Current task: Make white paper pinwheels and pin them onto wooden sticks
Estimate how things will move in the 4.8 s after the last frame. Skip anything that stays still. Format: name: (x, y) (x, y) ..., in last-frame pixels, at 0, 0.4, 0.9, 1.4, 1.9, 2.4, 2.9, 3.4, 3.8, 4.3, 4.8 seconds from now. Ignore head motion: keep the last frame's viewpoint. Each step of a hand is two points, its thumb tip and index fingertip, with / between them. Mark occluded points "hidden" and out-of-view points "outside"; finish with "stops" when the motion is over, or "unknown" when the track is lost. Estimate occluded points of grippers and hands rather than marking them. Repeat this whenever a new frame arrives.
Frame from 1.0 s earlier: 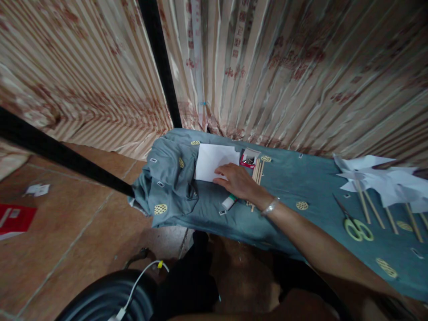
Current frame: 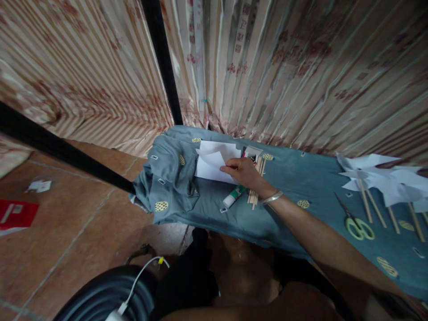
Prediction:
white square paper sheet: (218, 158) (359, 162) (303, 212) (307, 211) (298, 207) (294, 205) (293, 204) (295, 204) (295, 207) (295, 207) (301, 209)
left hand: outside (345, 315)/(338, 313) (286, 233)/(295, 215) (291, 222)/(292, 217) (302, 243)/(312, 224) (300, 244)/(300, 219) (299, 244)/(297, 218) (297, 244)/(296, 219) (290, 243)/(294, 219) (274, 244)/(279, 220) (285, 242)/(294, 217)
right hand: (220, 168)/(227, 176) (357, 174)/(356, 166) (325, 244)/(311, 231) (334, 230)/(323, 225) (317, 211)/(309, 204) (314, 208)/(308, 201) (315, 208)/(308, 201) (309, 219)/(315, 202) (339, 229)/(345, 212) (350, 233)/(341, 215) (336, 227)/(331, 227)

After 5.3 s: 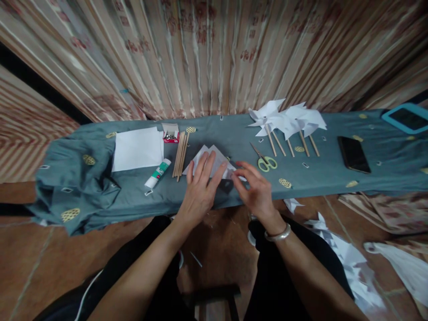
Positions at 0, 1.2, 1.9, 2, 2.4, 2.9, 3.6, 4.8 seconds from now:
white square paper sheet: (213, 163) (227, 178) (226, 180) (225, 177) (227, 173) stops
left hand: (213, 182)/(226, 164) (215, 180)/(221, 180) (212, 194)/(220, 190) (213, 189)/(218, 187) (222, 186)/(231, 172) (232, 199)/(233, 178) (233, 198)/(232, 175) (231, 199)/(228, 176)
right hand: (235, 176)/(231, 175) (247, 182)/(236, 177) (243, 193)/(234, 190) (243, 188)/(237, 185) (241, 178)/(240, 170) (241, 178)/(240, 169) (241, 175)/(241, 167) (234, 181)/(236, 168)

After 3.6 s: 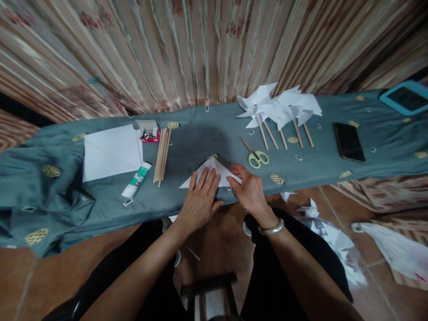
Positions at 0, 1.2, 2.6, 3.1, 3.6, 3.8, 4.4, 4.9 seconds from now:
white square paper sheet: (212, 174) (212, 173) (211, 175) (202, 168) (183, 159) (183, 159) (166, 149) (176, 153)
green-handled scissors: (254, 155) (254, 155) (254, 155) (252, 156) (241, 168) (228, 179) (216, 197) (214, 204)
left hand: (222, 201)/(220, 176) (220, 201)/(216, 177) (194, 184)/(190, 169) (187, 180)/(185, 177) (163, 167)/(163, 162) (164, 167)/(165, 161) (146, 163)/(144, 154) (156, 165)/(154, 154)
right hand: (229, 176)/(229, 166) (222, 182)/(224, 167) (239, 180)/(236, 180) (258, 163)/(256, 157) (243, 172)/(245, 167) (232, 189)/(231, 176) (221, 209)/(215, 195) (213, 219)/(204, 205)

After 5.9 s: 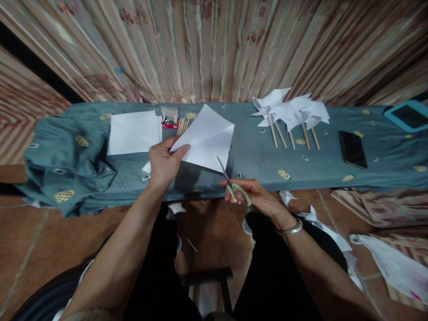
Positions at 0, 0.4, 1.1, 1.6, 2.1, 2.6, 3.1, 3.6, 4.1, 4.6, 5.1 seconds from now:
white square paper sheet: (207, 139) (205, 139) (206, 140) (207, 140) (206, 141) (206, 141) (212, 146) (212, 147) (216, 150) stops
left hand: (189, 146)/(187, 141) (188, 146)/(186, 140) (189, 146)/(187, 140) (189, 146)/(186, 140) (188, 146)/(186, 140) (188, 146)/(185, 139) (194, 151)/(191, 144) (193, 151)/(190, 143) (199, 154)/(196, 148) stops

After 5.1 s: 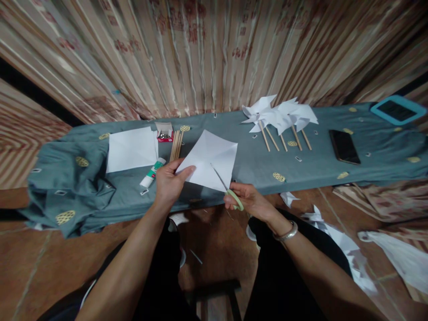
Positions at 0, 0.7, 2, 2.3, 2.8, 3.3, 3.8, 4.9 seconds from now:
white square paper sheet: (209, 160) (209, 161) (228, 160) (221, 158) (204, 154) (179, 140) (193, 144) (193, 144)
green-handled scissors: (227, 190) (227, 191) (252, 165) (246, 164) (236, 165) (214, 197) (209, 198) (208, 197)
left hand: (196, 167)/(192, 160) (195, 167)/(191, 161) (196, 162)/(191, 151) (223, 175)/(218, 168) (207, 163)/(195, 158) (184, 150)/(174, 140) (195, 155)/(189, 151) (196, 156)/(191, 153)
right hand: (222, 201)/(221, 198) (222, 203)/(221, 200) (242, 169)/(246, 159) (234, 168)/(239, 158) (220, 176)/(227, 165) (205, 206)/(204, 199) (199, 205)/(200, 203) (199, 206)/(200, 202)

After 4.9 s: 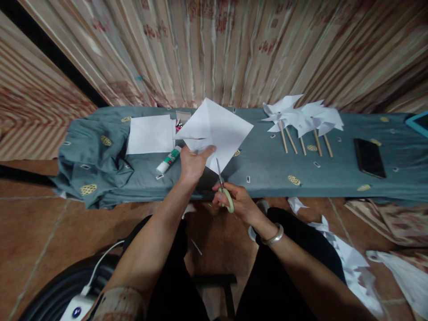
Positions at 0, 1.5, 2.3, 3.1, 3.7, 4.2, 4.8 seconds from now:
white square paper sheet: (213, 134) (212, 134) (219, 139) (219, 140) (223, 143) (225, 145) (225, 146)
green-handled scissors: (223, 188) (222, 189) (226, 185) (227, 184) (229, 183) stops
left hand: (215, 146)/(210, 143) (215, 147)/(209, 142) (218, 154)/(213, 149) (219, 154)/(215, 148) (221, 157)/(216, 151) (224, 159)/(217, 152) (224, 161)/(217, 153)
right hand: (214, 195)/(214, 192) (212, 197)/(214, 194) (216, 191)/(217, 190) (216, 191)/(217, 189) (217, 188)/(218, 188) stops

